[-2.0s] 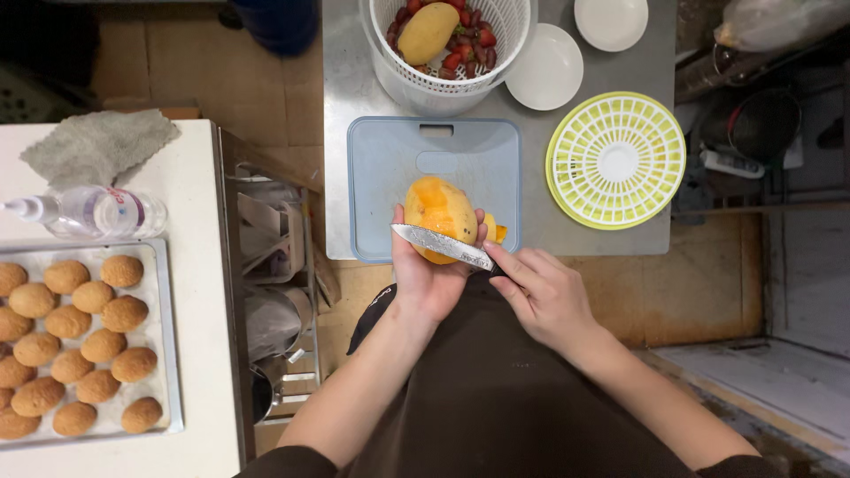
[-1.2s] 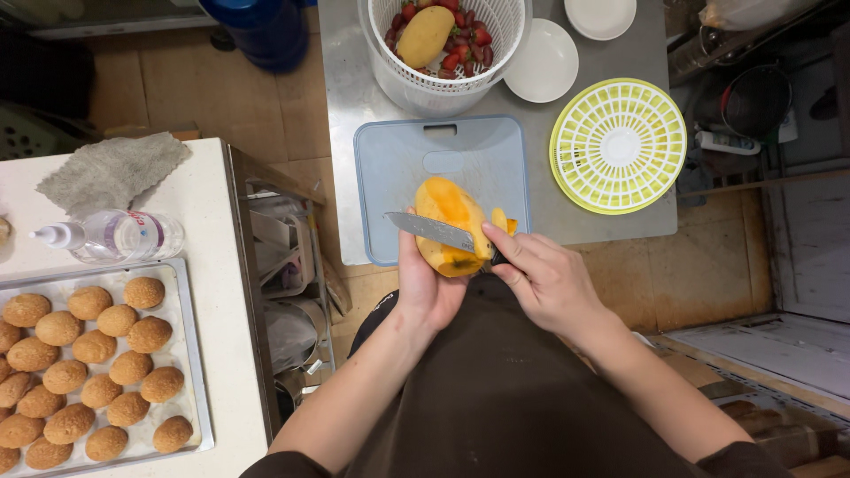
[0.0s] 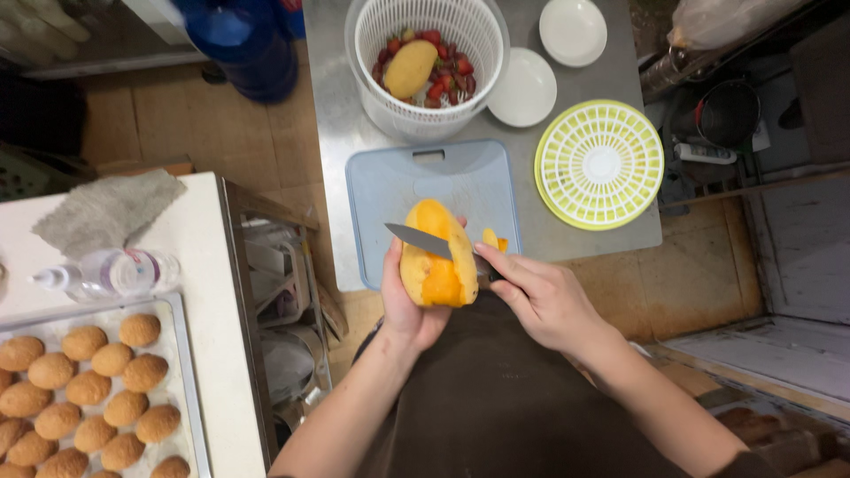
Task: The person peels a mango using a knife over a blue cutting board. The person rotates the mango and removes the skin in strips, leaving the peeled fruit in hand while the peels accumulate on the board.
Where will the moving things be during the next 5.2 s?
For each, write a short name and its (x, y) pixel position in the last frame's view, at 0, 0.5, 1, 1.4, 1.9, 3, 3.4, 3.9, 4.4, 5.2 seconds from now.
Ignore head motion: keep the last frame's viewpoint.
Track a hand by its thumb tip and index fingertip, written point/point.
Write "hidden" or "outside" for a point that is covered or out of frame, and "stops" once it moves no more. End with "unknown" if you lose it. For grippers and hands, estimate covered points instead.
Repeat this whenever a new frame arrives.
partly peeled mango: (437, 254) (446, 254) (443, 241) (412, 240) (452, 229) (474, 244) (465, 252) (463, 259) (458, 263) (430, 256)
black-handled knife: (449, 251) (456, 233) (479, 196) (478, 222) (480, 213) (473, 200) (465, 203) (457, 204) (468, 208) (516, 189)
left hand: (394, 235)/(449, 217) (407, 231)/(460, 215) (405, 223)/(454, 213) (383, 223)/(423, 213) (418, 218)/(456, 201) (437, 229)/(460, 214) (434, 234)/(453, 225) (434, 238)/(455, 232) (429, 242)/(453, 232) (399, 238)/(438, 225)
right hand: (494, 284)/(479, 243) (503, 273)/(487, 236) (512, 240)/(503, 204) (498, 250)/(480, 232) (518, 235)/(500, 201) (518, 228)/(496, 191) (507, 228)/(484, 196) (500, 230)/(477, 203) (500, 222)/(473, 215) (530, 187)/(519, 198)

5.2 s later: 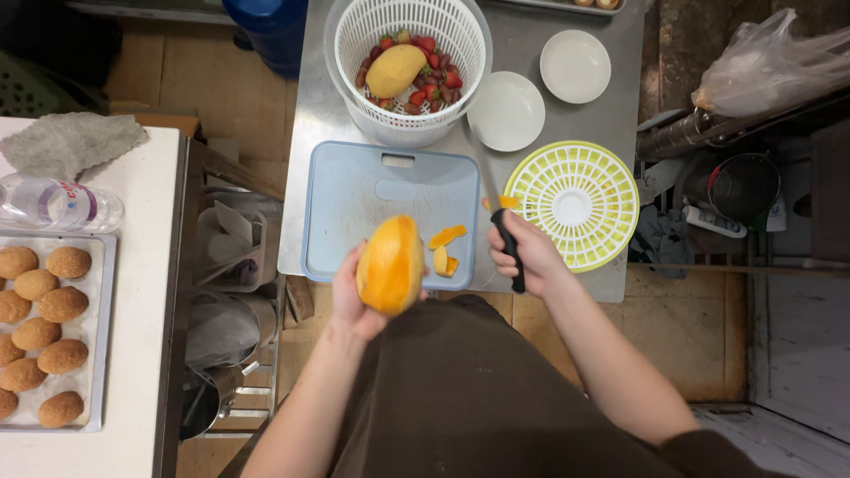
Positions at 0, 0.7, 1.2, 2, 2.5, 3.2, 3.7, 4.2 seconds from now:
partly peeled mango: (392, 266) (392, 238) (424, 221) (409, 225) (409, 228) (413, 224) (407, 227) (419, 240)
black-handled knife: (498, 215) (461, 208) (442, 269) (423, 254) (421, 257) (428, 237) (429, 235) (430, 244)
left hand: (363, 242)/(406, 236) (359, 225)/(390, 216) (387, 210)/(425, 203) (361, 205)/(409, 198) (365, 208)/(413, 200) (363, 205)/(411, 194) (356, 206)/(414, 198) (374, 211)/(430, 208)
right hand: (512, 216)/(499, 225) (477, 235)/(478, 205) (480, 295)/(469, 252) (464, 279)/(446, 234) (463, 283)/(444, 238) (469, 271)/(461, 214) (472, 269)/(466, 212) (477, 275)/(467, 222)

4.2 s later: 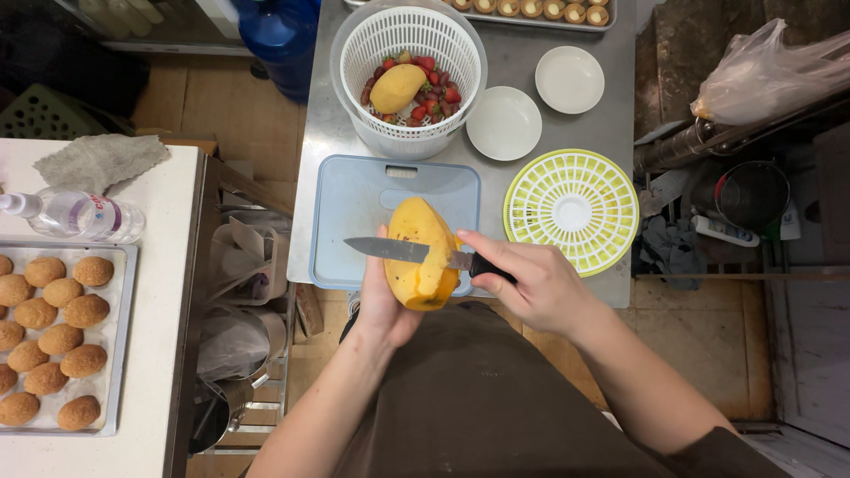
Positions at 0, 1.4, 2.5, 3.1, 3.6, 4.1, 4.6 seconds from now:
partly peeled mango: (421, 255) (403, 270) (380, 266) (428, 257) (430, 265) (393, 267) (395, 262)
black-handled knife: (429, 255) (425, 241) (453, 249) (501, 241) (504, 280) (458, 309) (428, 308)
left hand: (378, 230)/(430, 225) (376, 239)/(417, 243) (354, 246)/(392, 248) (385, 229)/(431, 224) (375, 247)/(434, 237) (352, 246)/(400, 233) (373, 247)/(411, 238)
right hand: (475, 283)/(462, 232) (458, 266)/(440, 229) (473, 270)/(461, 245) (514, 280)/(504, 249) (534, 324)/(515, 301) (477, 351)/(471, 324) (450, 350)/(461, 318)

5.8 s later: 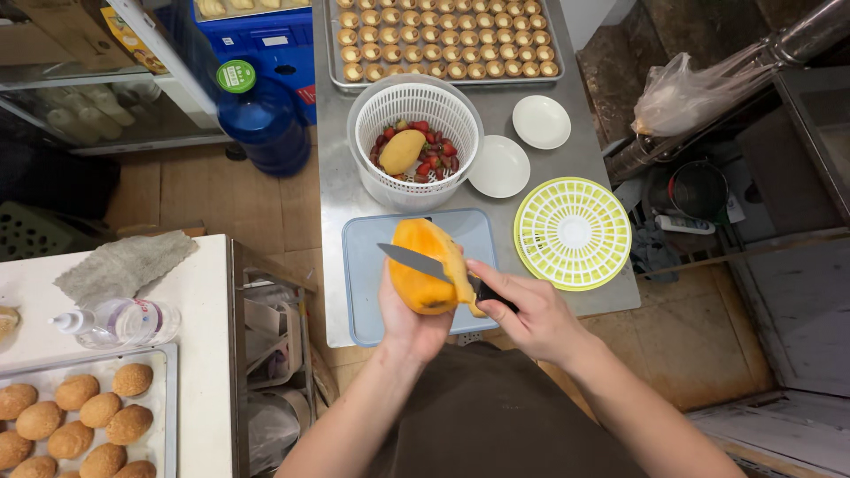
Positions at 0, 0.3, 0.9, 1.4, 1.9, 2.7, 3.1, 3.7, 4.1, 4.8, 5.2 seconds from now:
partly peeled mango: (426, 267) (437, 268) (438, 281) (432, 280) (422, 265) (403, 276) (405, 273) (413, 246) (430, 243) stops
black-handled knife: (446, 272) (454, 261) (457, 269) (449, 259) (442, 238) (465, 260) (481, 254) (500, 245) (502, 244) (482, 278) (480, 275)
left hand: (394, 249)/(430, 235) (405, 245)/(450, 236) (409, 248)/(457, 248) (397, 243)/(443, 243) (391, 229)/(441, 238) (375, 262)/(412, 253) (370, 266)/(401, 251) (387, 236)/(413, 219) (400, 230)/(438, 214) (408, 236)/(445, 220) (418, 233)/(450, 218)
right hand: (483, 305)/(471, 261) (492, 296)/(480, 258) (486, 302)/(475, 263) (479, 297)/(471, 253) (466, 275)/(458, 238) (477, 279)/(470, 249) (500, 285)/(488, 263) (524, 286)/(507, 275) (527, 285)/(509, 272) (514, 304)/(507, 282) (511, 299)/(510, 272)

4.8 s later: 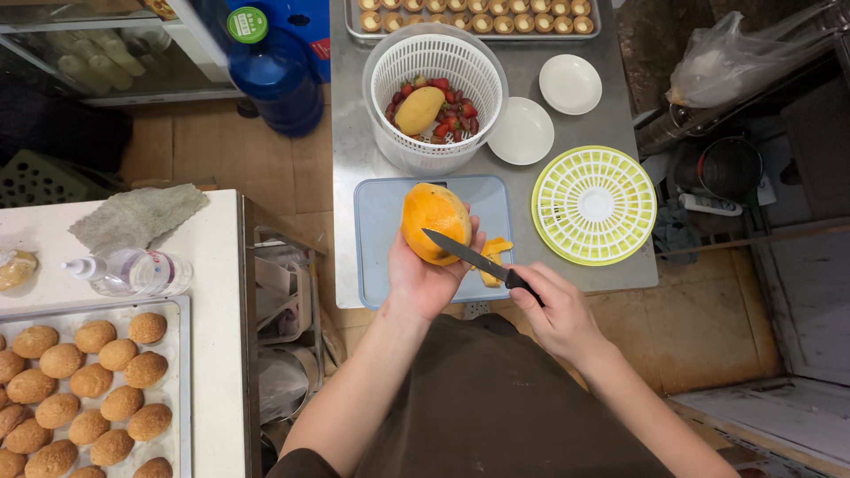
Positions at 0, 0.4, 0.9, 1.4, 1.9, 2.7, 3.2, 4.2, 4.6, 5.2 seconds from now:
partly peeled mango: (437, 223) (441, 223) (451, 229) (448, 228) (443, 231) (442, 231) (340, 293) (239, 404) outside outside
black-handled knife: (483, 263) (482, 260) (489, 271) (494, 285) (486, 282) (480, 275) (543, 268) (530, 314) (484, 384) (406, 469)
blue cutting board: (433, 240) (433, 240) (433, 240) (433, 240) (433, 240) (433, 240) (426, 242) (428, 264) (336, 407) outside
left hand: (414, 216)/(451, 203) (424, 214)/(456, 201) (423, 215)/(470, 208) (407, 214)/(458, 197) (417, 219)/(461, 208) (425, 223)/(460, 213) (318, 288)/(348, 266) (209, 402)/(239, 370) outside outside
right hand: (512, 291)/(508, 269) (510, 286)/(511, 260) (508, 290)/(515, 260) (510, 299)/(518, 264) (507, 300)/(514, 265) (506, 292)/(505, 260) (517, 286)/(527, 296) (501, 321)/(507, 319) (465, 410)/(469, 403) outside

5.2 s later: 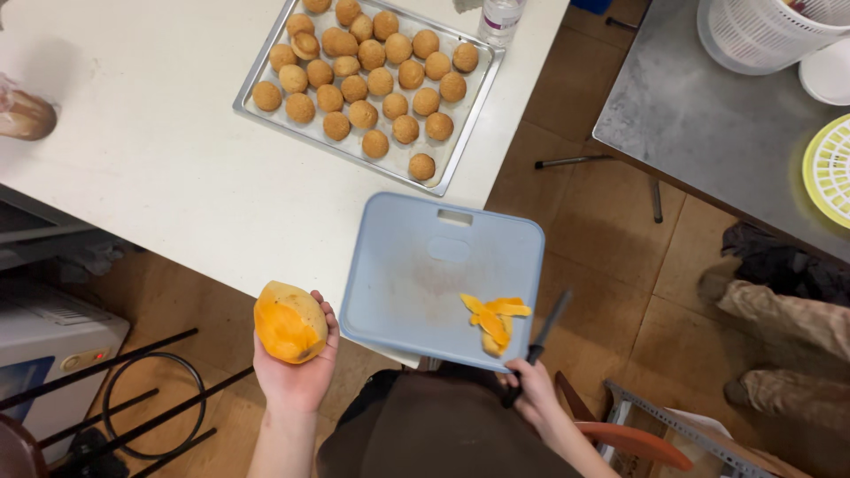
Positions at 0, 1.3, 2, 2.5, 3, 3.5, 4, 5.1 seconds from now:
partly peeled mango: (291, 323) (291, 185) (297, 172) (298, 173) (301, 178) (297, 183) (289, 184) (282, 207)
black-handled knife: (538, 345) (384, 272) (280, 208) (273, 202) (271, 198) (273, 201) (277, 202) (301, 198)
blue cutting board: (442, 280) (207, 175) stops
left hand: (263, 317)/(296, 294) (271, 152)/(311, 170) (277, 137)/(321, 160) (281, 139)/(321, 169) (284, 144)/(321, 170) (281, 145)/(317, 172) (266, 140)/(311, 165) (265, 161)/(311, 186)
right hand: (507, 360)/(513, 359) (375, 276)/(382, 263) (284, 244)/(297, 213) (281, 239)/(293, 206) (281, 235)/(288, 203) (291, 241)/(292, 204) (290, 241)/(296, 202) (304, 246)/(315, 210)

